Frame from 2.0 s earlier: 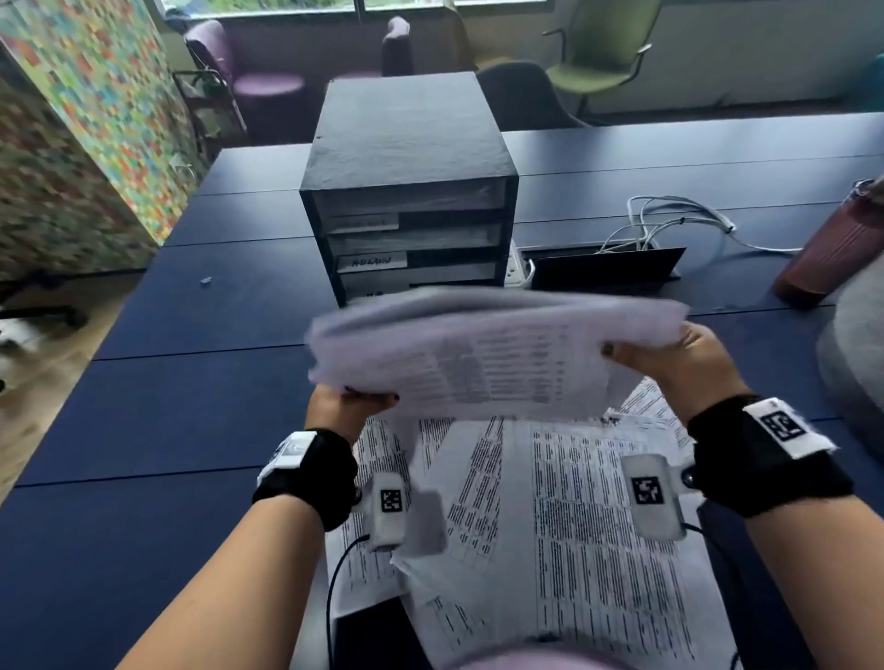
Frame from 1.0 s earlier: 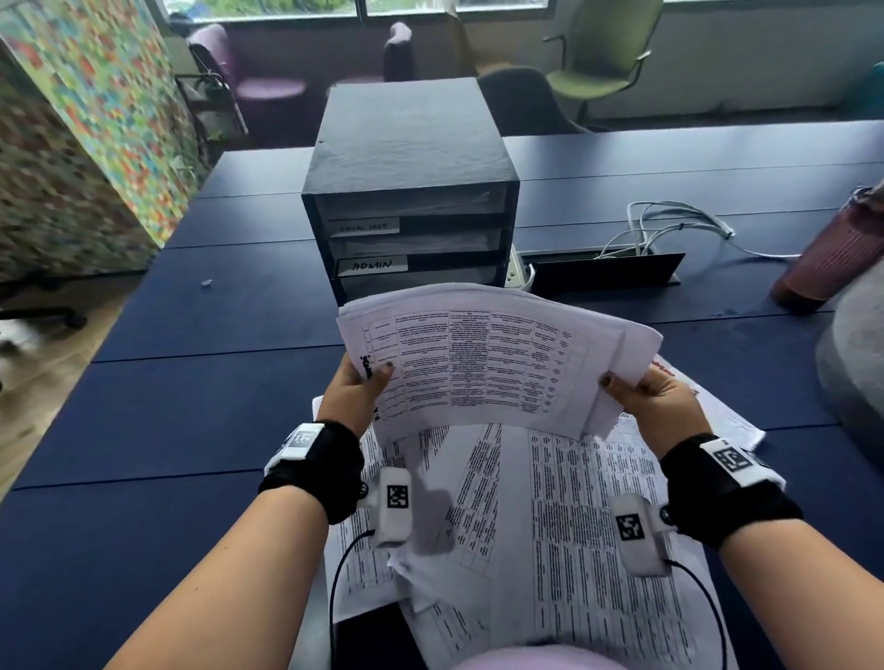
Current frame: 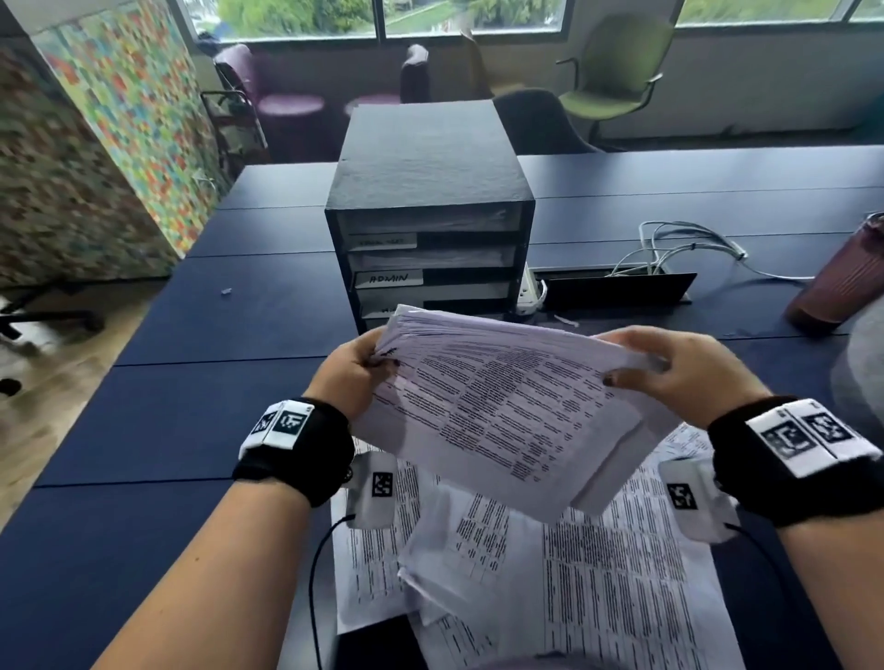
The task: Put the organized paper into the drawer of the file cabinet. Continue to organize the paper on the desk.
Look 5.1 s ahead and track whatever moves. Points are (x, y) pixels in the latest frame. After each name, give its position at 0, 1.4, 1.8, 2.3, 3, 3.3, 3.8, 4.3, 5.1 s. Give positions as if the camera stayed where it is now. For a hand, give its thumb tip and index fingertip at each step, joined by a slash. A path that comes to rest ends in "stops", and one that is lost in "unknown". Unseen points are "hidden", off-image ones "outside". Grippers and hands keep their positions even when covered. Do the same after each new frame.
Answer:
thick stack of printed papers: (508, 407) (440, 348) (438, 315) (436, 303) (430, 297) hidden hidden hidden hidden
stack of printed papers with red heading: (615, 580) (615, 580) (615, 580) (615, 580) (615, 580) (615, 580) (615, 580) (592, 550) (611, 552)
left hand: (391, 370)/(410, 340) (370, 362)/(379, 364) (388, 317)/(381, 315) (383, 331)/(379, 313) (389, 326)/(390, 313) (383, 336)/(389, 312) (424, 425)/(446, 413) (470, 473)/(461, 450) (531, 488)/(523, 490)
right hand: (604, 377)/(592, 345) (486, 329)/(497, 340) (495, 333)/(499, 326) (481, 317)/(470, 313) (448, 331)/(451, 298) (448, 330)/(456, 297) (577, 386)/(543, 367) (598, 450)/(587, 427) (634, 465)/(623, 442)

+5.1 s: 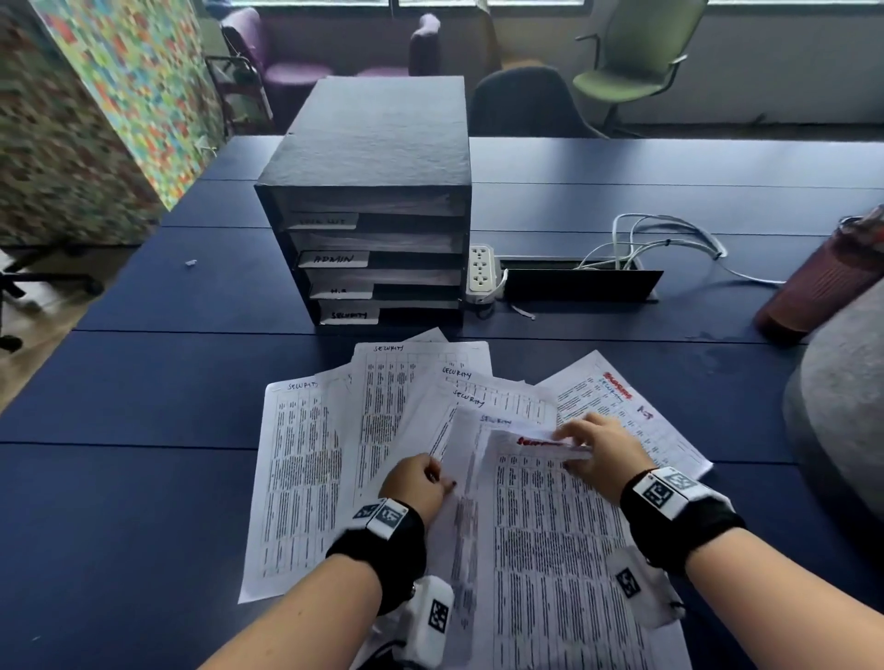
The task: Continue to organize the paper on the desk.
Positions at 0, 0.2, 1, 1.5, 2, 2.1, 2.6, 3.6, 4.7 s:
stack of printed papers with red heading: (559, 546) (563, 539) (498, 519) (489, 492) (497, 508) (495, 510) (496, 504) (467, 492) (463, 527)
printed sheet with blue SECURITY heading: (301, 477) (301, 477) (301, 477) (301, 477) (301, 477) (301, 477) (301, 477) (301, 477) (319, 475)
left hand: (452, 479)/(442, 481) (420, 454)/(416, 455) (400, 437)/(409, 427) (407, 424)/(404, 425) (408, 421)/(405, 415) (402, 417)/(397, 402) (419, 449)/(417, 433) (357, 441)/(373, 431) (282, 426)/(271, 405)
right hand: (555, 464)/(547, 441) (557, 431)/(558, 428) (511, 426)/(507, 419) (529, 398)/(521, 390) (510, 402)/(509, 401) (506, 411)/(503, 416) (514, 395)/(499, 377) (479, 376)/(475, 374) (458, 409)/(459, 415)

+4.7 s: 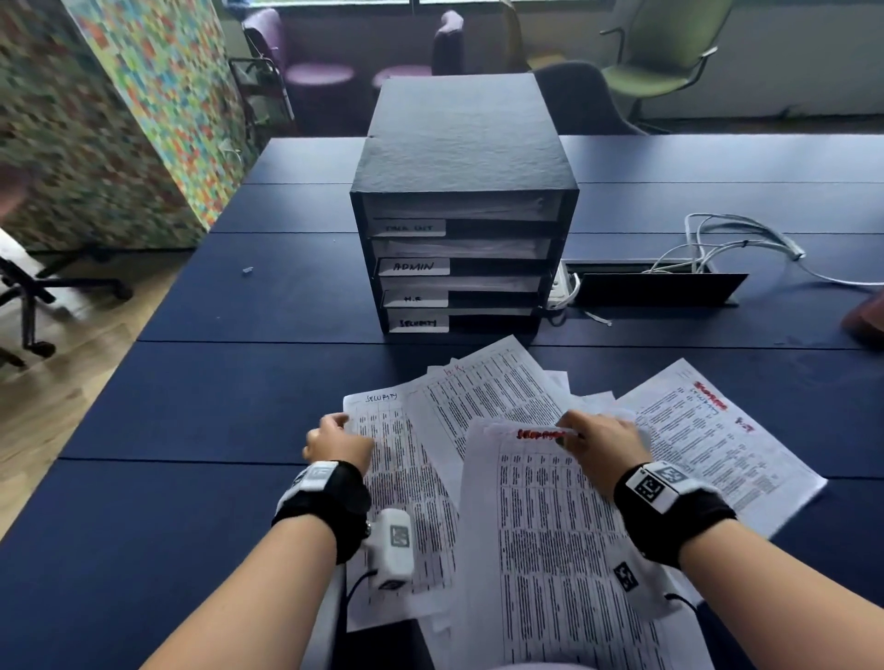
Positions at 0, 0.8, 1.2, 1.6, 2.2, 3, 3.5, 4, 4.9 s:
stack of printed papers with red heading: (559, 546) (560, 544) (563, 551) (573, 532) (567, 505) (533, 530) (524, 506) (526, 504) (488, 491)
printed sheet with blue SECURITY heading: (401, 490) (400, 317) (443, 294) (481, 363) (445, 385) hidden hidden hidden hidden
printed sheet with red heading: (711, 449) (711, 449) (711, 449) (711, 449) (711, 449) (711, 449) (685, 444) (677, 435) (691, 300)
left hand: (365, 440)/(350, 418) (331, 287)/(338, 289) (345, 267)/(356, 260) (402, 358)/(420, 344) (391, 377)/(410, 364) (457, 448)/(449, 438) (441, 437)/(429, 442) (442, 437)/(427, 445) (408, 446)/(398, 442)
right hand: (558, 424)/(557, 430) (579, 440)/(571, 426) (589, 438)/(579, 433) (603, 405)/(598, 402) (595, 388)/(597, 384) (643, 438)/(660, 411) (717, 474)/(729, 440) (714, 455)/(721, 467) (781, 290)/(770, 272)

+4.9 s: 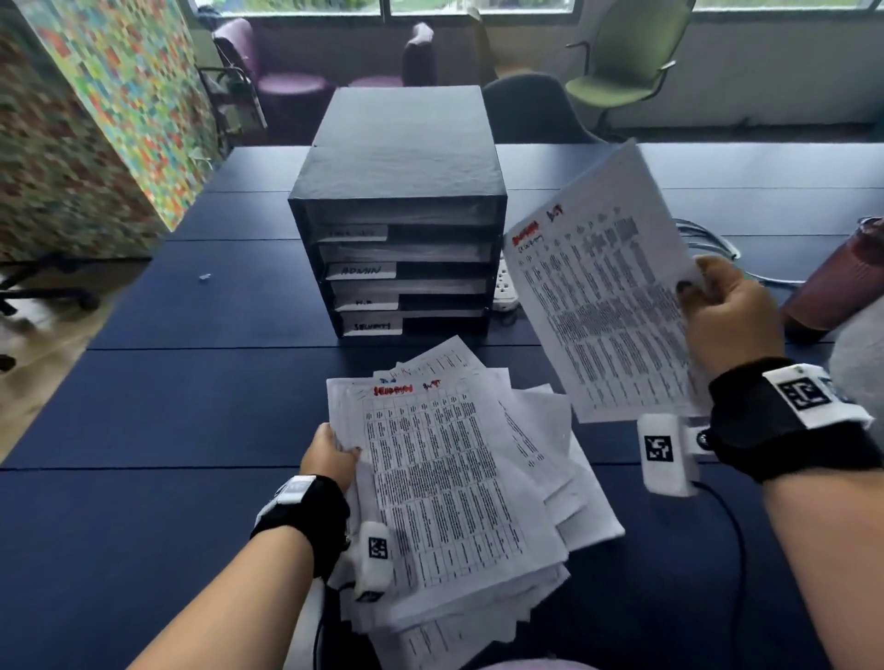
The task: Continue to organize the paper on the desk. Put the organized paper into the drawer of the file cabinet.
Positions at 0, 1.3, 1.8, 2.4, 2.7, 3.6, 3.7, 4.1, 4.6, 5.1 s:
stack of printed papers with red heading: (435, 486) (447, 493) (426, 375) (464, 337) (460, 382) (455, 385) (455, 382) (452, 387) (441, 453) (425, 419)
printed sheet with red heading: (608, 297) (399, 474) (356, 386) (394, 362) (388, 416) (350, 405) (346, 401) (355, 409) (351, 485) (358, 417)
left hand: (356, 446)/(347, 442) (385, 460)/(378, 430) (365, 378)/(347, 350) (348, 383)/(335, 368) (352, 425)/(346, 407) (377, 403)/(354, 378) (376, 403)/(360, 385) (343, 394)/(351, 365) (329, 380)/(317, 380) (348, 414)/(351, 404)
right hand: (681, 286)/(673, 270) (507, 450)/(517, 439) (514, 430)/(518, 422) (535, 381)/(550, 370) (552, 380)/(560, 360) (525, 360)/(568, 322) (530, 349)/(567, 307) (535, 358)/(530, 331) (526, 407)/(520, 411) (510, 429)/(505, 431)

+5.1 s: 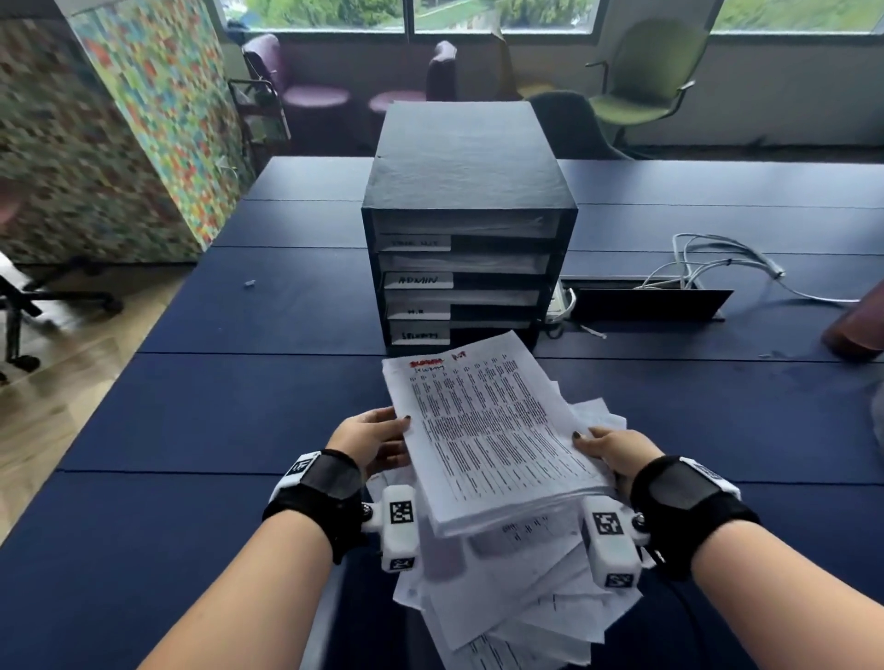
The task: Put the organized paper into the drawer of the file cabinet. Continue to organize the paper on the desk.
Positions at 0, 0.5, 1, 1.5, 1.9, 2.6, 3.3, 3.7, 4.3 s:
stack of printed papers with red heading: (486, 431) (476, 381) (470, 355) (469, 328) (468, 329) hidden hidden hidden hidden
printed sheet with red heading: (486, 428) (476, 378) (470, 352) hidden hidden hidden hidden hidden hidden
printed table sheet with faint red marks: (511, 541) (511, 541) (511, 541) (511, 541) (511, 541) (495, 354) (514, 405) (541, 451) (603, 549)
left hand: (410, 424)/(412, 413) (415, 418)/(425, 419) (414, 368)/(413, 362) (419, 336)/(423, 329) (425, 360)/(428, 344) (441, 339)/(432, 334) (423, 417)/(421, 407) (423, 424)/(432, 421) (462, 488)/(437, 450)
right hand: (572, 444)/(565, 445) (540, 389)/(535, 392) (533, 388)/(534, 388) (505, 334)/(503, 326) (497, 351)/(496, 337) (496, 413)/(486, 366) (528, 452)/(537, 392) (552, 454)/(579, 390) (616, 499)/(620, 481)

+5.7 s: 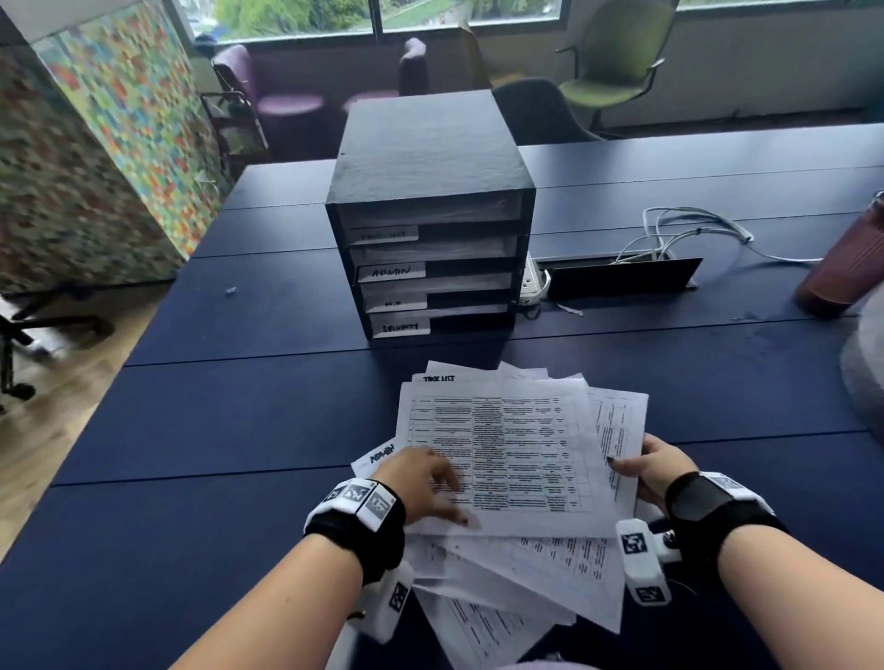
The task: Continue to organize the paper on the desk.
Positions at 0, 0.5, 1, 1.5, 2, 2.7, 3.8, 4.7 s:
printed table sheet with faint red marks: (608, 477) (619, 455) (611, 482) (613, 416) (606, 405) hidden hidden hidden
printed table sheet marked H.R.: (500, 456) (500, 456) (482, 448) (560, 518) (570, 532) (577, 513) (602, 500) (588, 483)
printed sheet headed TASK LIST: (449, 378) (449, 378) (449, 378) (449, 378) (449, 378) (456, 435) (523, 392) hidden
printed sheet with blank back: hidden hidden hidden hidden (469, 367) (469, 367) (460, 435) (553, 358)
left hand: (468, 518)/(458, 491) (404, 473)/(390, 474) (359, 457)/(381, 445) (456, 414)/(459, 414) (476, 478)/(458, 458) (440, 453)/(408, 449) (436, 458)/(414, 452) (483, 423)/(495, 415)
right hand: (612, 467)/(607, 445) (612, 469)/(611, 442) (633, 457)/(625, 438) (615, 440)/(605, 429) (603, 431)/(602, 451) (622, 456)/(617, 450) (633, 430)/(628, 432) (626, 416)/(627, 418)

